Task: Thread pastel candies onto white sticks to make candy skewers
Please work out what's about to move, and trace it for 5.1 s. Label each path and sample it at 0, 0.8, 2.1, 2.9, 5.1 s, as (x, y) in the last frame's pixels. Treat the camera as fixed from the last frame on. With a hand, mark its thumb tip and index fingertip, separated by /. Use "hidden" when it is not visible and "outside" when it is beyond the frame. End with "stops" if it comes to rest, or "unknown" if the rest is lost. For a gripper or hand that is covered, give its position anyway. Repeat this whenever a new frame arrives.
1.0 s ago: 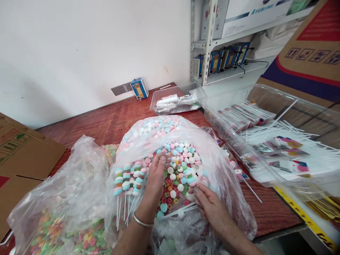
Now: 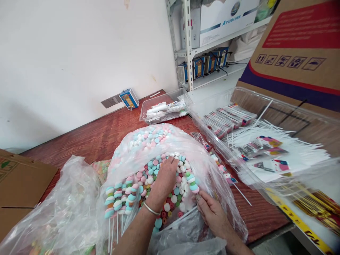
pastel candy skewer: (193, 185) (195, 172) (179, 191) (177, 190) (132, 197)
left hand: (173, 169)/(181, 166) (176, 166)/(182, 160) (162, 173)/(160, 167) (167, 178)/(166, 172) (125, 188)/(123, 181)
right hand: (196, 196)/(191, 200) (196, 185)/(194, 189) (183, 202)/(186, 214) (180, 201)/(180, 211) (188, 216)/(188, 218)

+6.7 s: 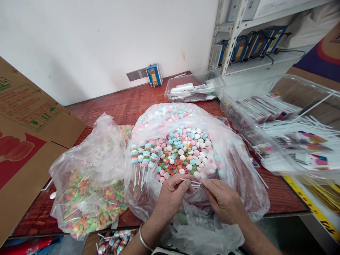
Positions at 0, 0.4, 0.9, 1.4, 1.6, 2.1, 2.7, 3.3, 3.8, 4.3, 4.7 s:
white skewer stick: (191, 181) (254, 171) (207, 185) (192, 168) (207, 168) (202, 177) (202, 175) (206, 177) stops
left hand: (191, 180)/(195, 178) (205, 249)/(211, 225) (202, 198)/(205, 194) (194, 171)/(193, 183) (201, 179)/(202, 188) (196, 167)/(196, 163) (183, 157)/(180, 151) (184, 142)/(187, 142) (181, 144)/(184, 138) (188, 141)/(189, 139) (190, 132)/(190, 132)
right hand: (206, 186)/(198, 182) (244, 190)/(234, 182) (211, 189)/(205, 192) (215, 171)/(217, 154) (208, 168)/(199, 167) (205, 185)/(195, 178) (204, 180)/(199, 187) (207, 180)/(206, 193) stops

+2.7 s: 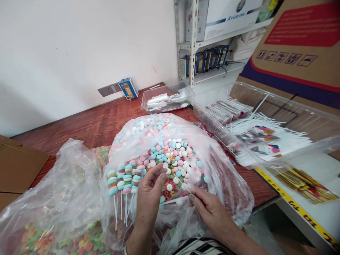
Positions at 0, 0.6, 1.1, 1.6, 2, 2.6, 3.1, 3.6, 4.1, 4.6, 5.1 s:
white skewer stick: (188, 189) (193, 189) (193, 189) (192, 188) (193, 188) (192, 188) (193, 188) (192, 187) (199, 157) (192, 175) (191, 177)
blue and white candy: hidden hidden hidden hidden hidden hidden hidden hidden (189, 163) (177, 158) (177, 160)
left hand: (165, 175)/(163, 167) (166, 155)/(170, 154) (164, 157)/(166, 151) (170, 153)/(170, 151) (170, 144)/(171, 144) (168, 147)/(168, 146) (165, 145)/(165, 145) (171, 147)/(169, 147) (192, 165)/(189, 158) (182, 160)/(177, 154) (181, 163)/(177, 157)
right hand: (190, 196)/(187, 204) (194, 193)/(197, 206) (194, 193)/(196, 206) (194, 192)/(196, 205) (194, 192)/(195, 204) (194, 192)/(196, 204) (195, 191)/(196, 204) (194, 191)/(197, 204) (195, 162)/(191, 160) (197, 183)/(187, 176) (196, 186)/(185, 185)

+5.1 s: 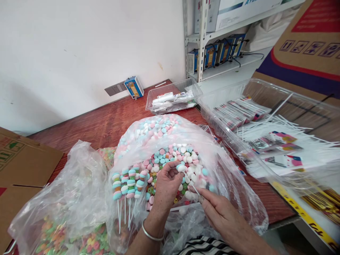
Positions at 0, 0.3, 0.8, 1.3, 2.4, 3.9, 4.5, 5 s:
white skewer stick: (194, 187) (196, 187) (192, 189) (191, 179) (187, 171) (194, 176) (199, 174) (198, 176)
blue and white candy: (181, 168) (183, 170) (186, 180) (188, 172) (185, 167) (191, 172) (197, 172) (196, 174)
orange gummy ring: hidden hidden hidden hidden (174, 164) (188, 168) (195, 169) (193, 169)
left hand: (185, 172)/(181, 164) (188, 174)/(185, 167) (187, 185)/(188, 177) (174, 166)/(176, 160) (174, 165)/(178, 160) (186, 171)/(187, 167) (171, 160)/(174, 159) (170, 159)/(172, 158)
right hand: (200, 199)/(188, 194) (196, 194)/(186, 193) (194, 195)/(187, 200) (193, 179)/(195, 187) (191, 172)/(192, 177) (197, 180)/(196, 189) (199, 176)/(199, 184) (198, 178)/(197, 187)

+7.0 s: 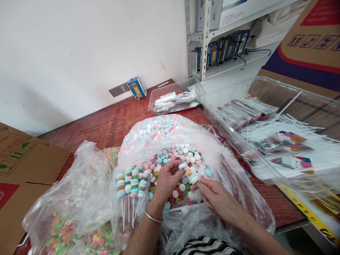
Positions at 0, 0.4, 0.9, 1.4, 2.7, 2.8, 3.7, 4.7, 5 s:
blue and white candy: (195, 178) (193, 179) (192, 184) (192, 184) (193, 185) (193, 185) (198, 176) (194, 186) (194, 186)
orange gummy ring: (192, 175) (189, 175) (189, 181) (189, 180) (190, 182) (190, 182) (196, 172) (191, 182) (191, 181)
blue and white candy: (183, 166) (185, 171) (185, 178) (185, 177) (188, 179) (188, 179) (193, 168) (188, 179) (187, 179)
left hand: (186, 169)/(184, 164) (186, 175)/(187, 169) (160, 181)/(165, 173) (170, 171)/(173, 170) (182, 171)/(180, 170) (182, 170)/(180, 170) (177, 167)/(179, 165) (177, 170)/(177, 169) (177, 170)/(175, 169)
right hand: (196, 183)/(192, 192) (193, 184)/(193, 194) (195, 188)/(197, 198) (198, 189)/(199, 199) (200, 190)/(201, 201) (200, 191)/(199, 201) (200, 183)/(194, 186) (200, 191)/(198, 201) (200, 192)/(198, 201)

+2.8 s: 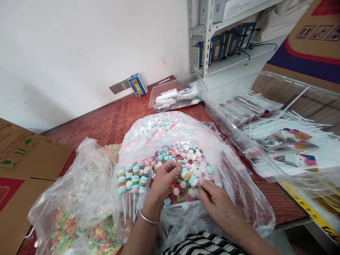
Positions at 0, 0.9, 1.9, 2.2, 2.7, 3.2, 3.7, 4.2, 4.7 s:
white skewer stick: (193, 181) (198, 173) (192, 181) (192, 180) (187, 181) (193, 186) (201, 173) (203, 176) (200, 176)
blue and white candy: (194, 182) (199, 173) (195, 183) (194, 182) (189, 182) (196, 189) (202, 176) (204, 178) (202, 179)
orange gummy ring: (191, 178) (196, 169) (191, 179) (191, 178) (185, 178) (193, 184) (200, 171) (202, 174) (199, 174)
blue and white candy: (188, 176) (194, 165) (188, 176) (188, 175) (182, 175) (189, 182) (197, 167) (199, 169) (196, 170)
green gummy ring: hidden (175, 162) (176, 167) (176, 167) (182, 166) (189, 165) (196, 164) (197, 166) (194, 166)
left hand: (182, 167)/(181, 167) (178, 164)/(180, 162) (178, 167)/(177, 166) (177, 166)/(176, 166) (175, 163)/(180, 162) (182, 168)/(193, 179) (172, 163)/(174, 162) (168, 161)/(170, 161) (173, 169)/(174, 163)
right hand: (201, 188)/(199, 197) (200, 179)/(194, 183) (200, 188)/(199, 197) (200, 189)/(198, 198) (198, 192)/(195, 197) (196, 195)/(190, 184) (201, 181)/(196, 179) (204, 184)/(199, 186) (202, 184)/(197, 186)

